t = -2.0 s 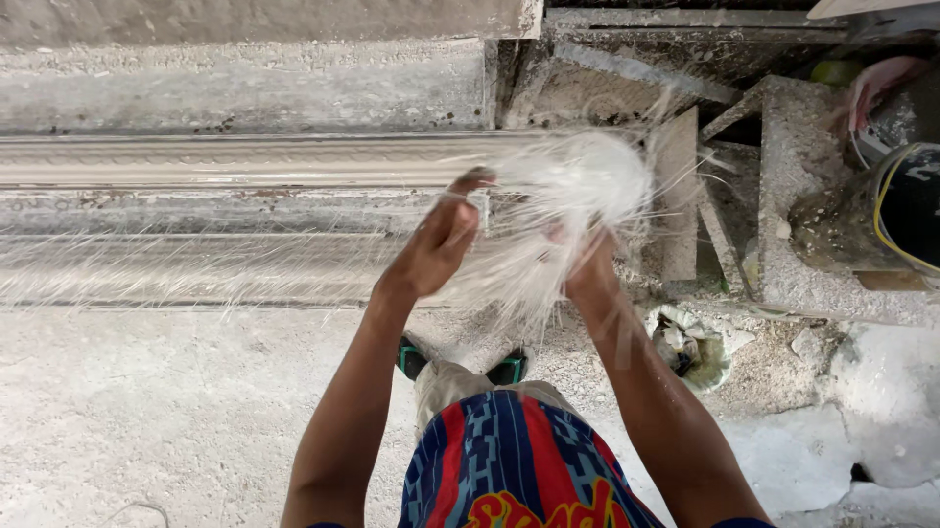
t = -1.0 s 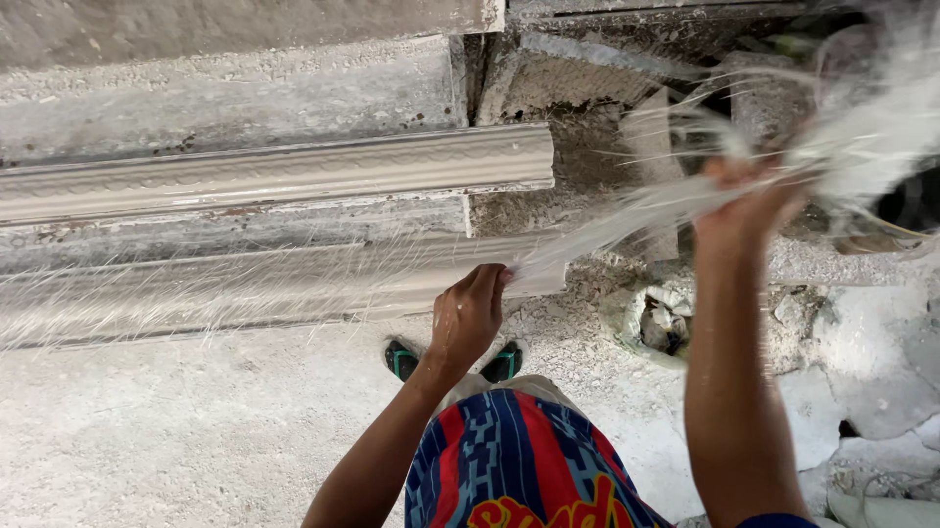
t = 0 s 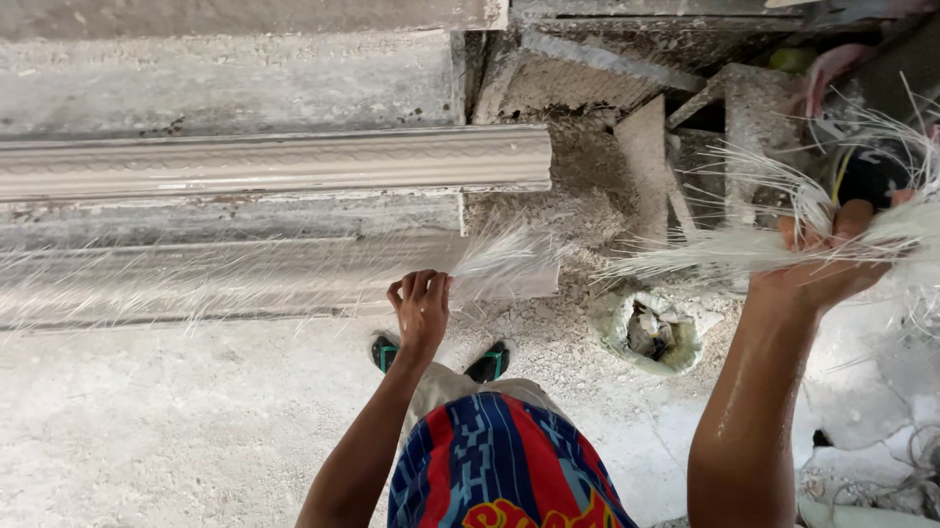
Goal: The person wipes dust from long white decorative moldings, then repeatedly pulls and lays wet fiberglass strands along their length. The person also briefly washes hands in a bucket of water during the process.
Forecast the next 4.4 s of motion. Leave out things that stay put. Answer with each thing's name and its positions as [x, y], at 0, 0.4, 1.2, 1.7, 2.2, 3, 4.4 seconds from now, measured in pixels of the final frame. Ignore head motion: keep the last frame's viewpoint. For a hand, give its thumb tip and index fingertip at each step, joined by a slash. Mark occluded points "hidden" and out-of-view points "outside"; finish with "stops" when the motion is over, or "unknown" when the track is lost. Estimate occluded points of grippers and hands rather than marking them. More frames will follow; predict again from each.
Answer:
frayed bundle of white fiberglass strands: [867, 235] [830, 209] [762, 186] [698, 181] [726, 240] [760, 281] [665, 270]
left hand: [452, 279]/[446, 276] [416, 285]/[412, 277] [366, 289]/[362, 279] [294, 270]/[286, 262] [516, 294]/[525, 280] [572, 315]/[567, 313] [553, 319]/[547, 281]
right hand: [919, 237]/[904, 203] [839, 217]/[823, 190] [713, 186]/[720, 177] [681, 191]/[671, 174] [704, 250]/[675, 219] [723, 278]/[690, 272] [653, 271]/[616, 259]

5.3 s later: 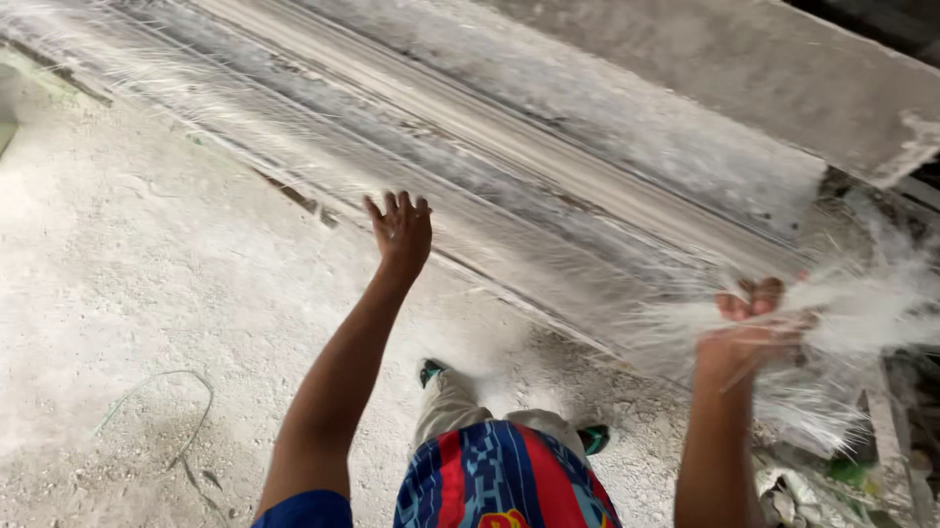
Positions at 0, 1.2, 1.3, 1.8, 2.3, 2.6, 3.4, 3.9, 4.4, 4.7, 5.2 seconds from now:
frayed bundle of white fiberglass strands: [830, 308] outside outside outside outside outside outside outside outside outside outside
left hand: [429, 206]/[418, 196] [144, 28]/[139, 24] [114, 34]/outside [42, 3]/[69, 28] outside outside outside outside outside outside outside
right hand: [822, 298]/[789, 275] outside outside outside outside outside outside outside outside outside outside

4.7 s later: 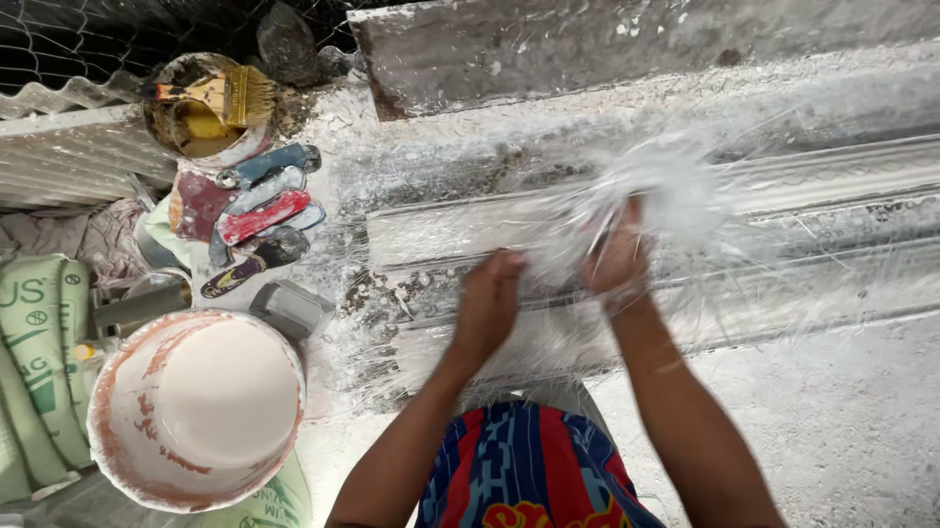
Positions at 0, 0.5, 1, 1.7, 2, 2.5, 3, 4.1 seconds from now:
frayed bundle of white fiberglass strands: [646, 198] [667, 181] [765, 135] [741, 163] outside outside outside [925, 134]
left hand: [506, 260]/[514, 261] [570, 258]/[565, 239] [559, 238]/[541, 210] [641, 243]/[639, 252] [597, 222]/[569, 208] [686, 216]/[674, 226] [627, 215]/[615, 222] [647, 200]/[639, 182]
right hand: [652, 192]/[631, 169] [685, 175]/[647, 158] [779, 124]/[731, 110] [736, 176]/[749, 149] outside outside outside outside/[918, 113]

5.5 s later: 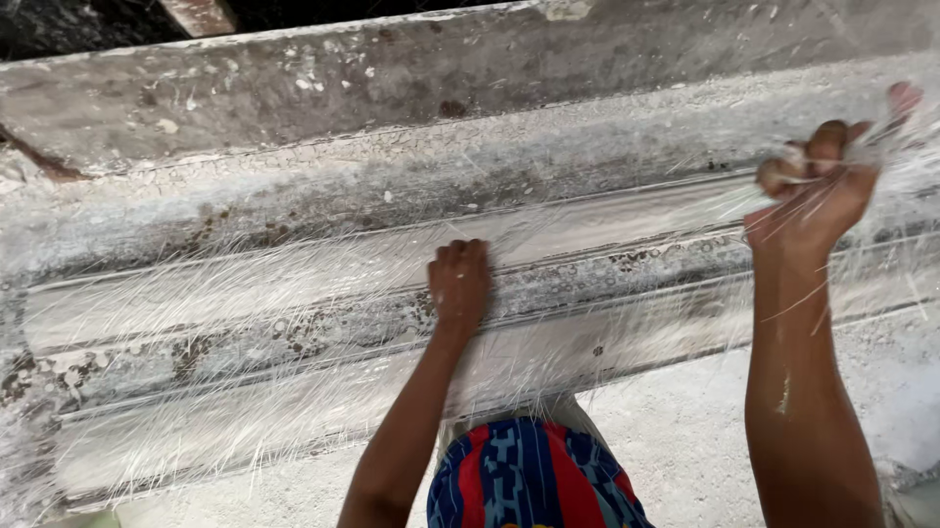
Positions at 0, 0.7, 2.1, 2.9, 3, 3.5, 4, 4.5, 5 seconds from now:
frayed bundle of white fiberglass strands: [859, 147] [716, 171] outside [852, 171] [905, 131] [759, 188] [659, 125] outside hidden
left hand: [481, 251]/[476, 249] [578, 268]/[576, 268] [634, 225]/[626, 224] [744, 211]/[737, 210] [703, 209]/[693, 210] [752, 224]/[738, 185] [423, 250]/[415, 203] outside outside
right hand: [871, 142]/[843, 138] [723, 162]/[696, 163] outside [862, 157]/[830, 165] [888, 144]/[862, 150] [766, 200]/[744, 203] [623, 154]/[618, 152] outside outside

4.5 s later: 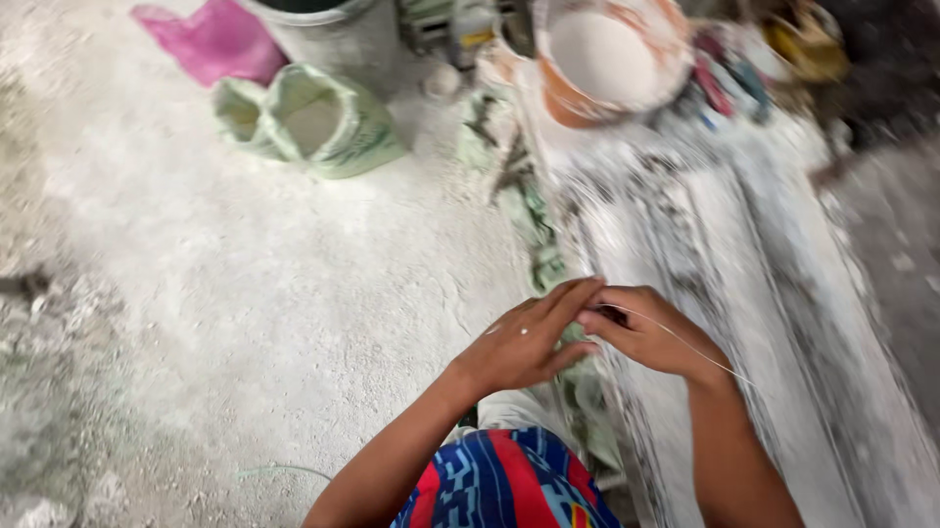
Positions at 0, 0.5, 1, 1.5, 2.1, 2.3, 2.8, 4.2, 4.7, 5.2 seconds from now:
folded hank of white fiberglass strands: hidden hidden hidden hidden [363, 90] [349, 78] [327, 0] outside [445, 356] outside
left hand: [589, 343]/[591, 278] [332, 75]/[340, 72] outside [344, 57]/[335, 59] [373, 97]/[371, 82] [354, 76]/[358, 74] [327, 1]/outside outside [368, 300]/[358, 301] outside
right hand: [589, 323]/[579, 312] [368, 58]/[366, 65] outside [353, 29]/[352, 27] [382, 113]/[380, 114] [377, 111]/[375, 112] outside outside [441, 341]/[439, 340] outside

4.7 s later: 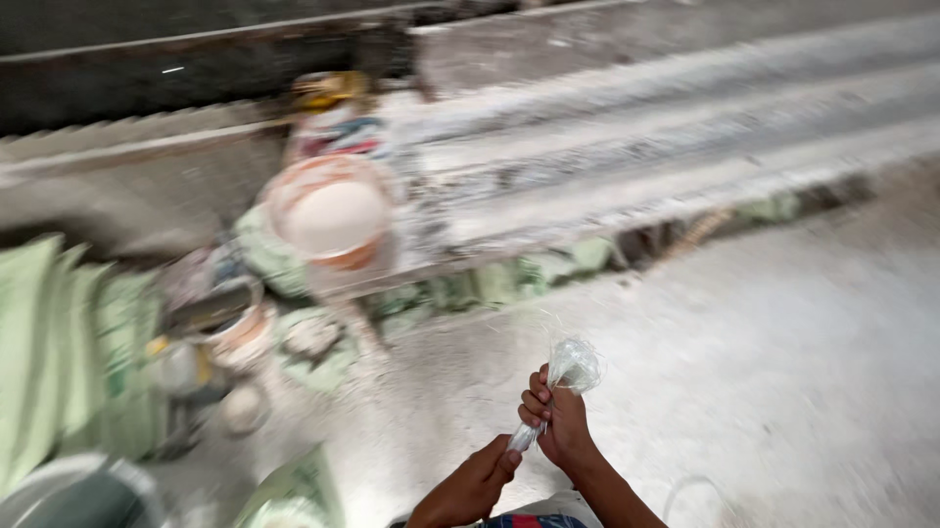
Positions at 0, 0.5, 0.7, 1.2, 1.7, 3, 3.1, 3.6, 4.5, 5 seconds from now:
folded hank of white fiberglass strands: [561, 378] [899, 375] [923, 315] outside outside outside outside outside outside outside
left hand: [517, 456]/[515, 472] [807, 402]/[796, 407] [806, 333]/[799, 342] [858, 128]/[854, 131] [807, 97]/[789, 92] [823, 92]/[812, 85] [899, 68]/[888, 56] [864, 92]/[845, 88] outside/[939, 87] outside
right hand: [548, 384]/[548, 384] [871, 373]/[877, 361] [906, 314]/[913, 296] outside outside outside outside outside outside outside

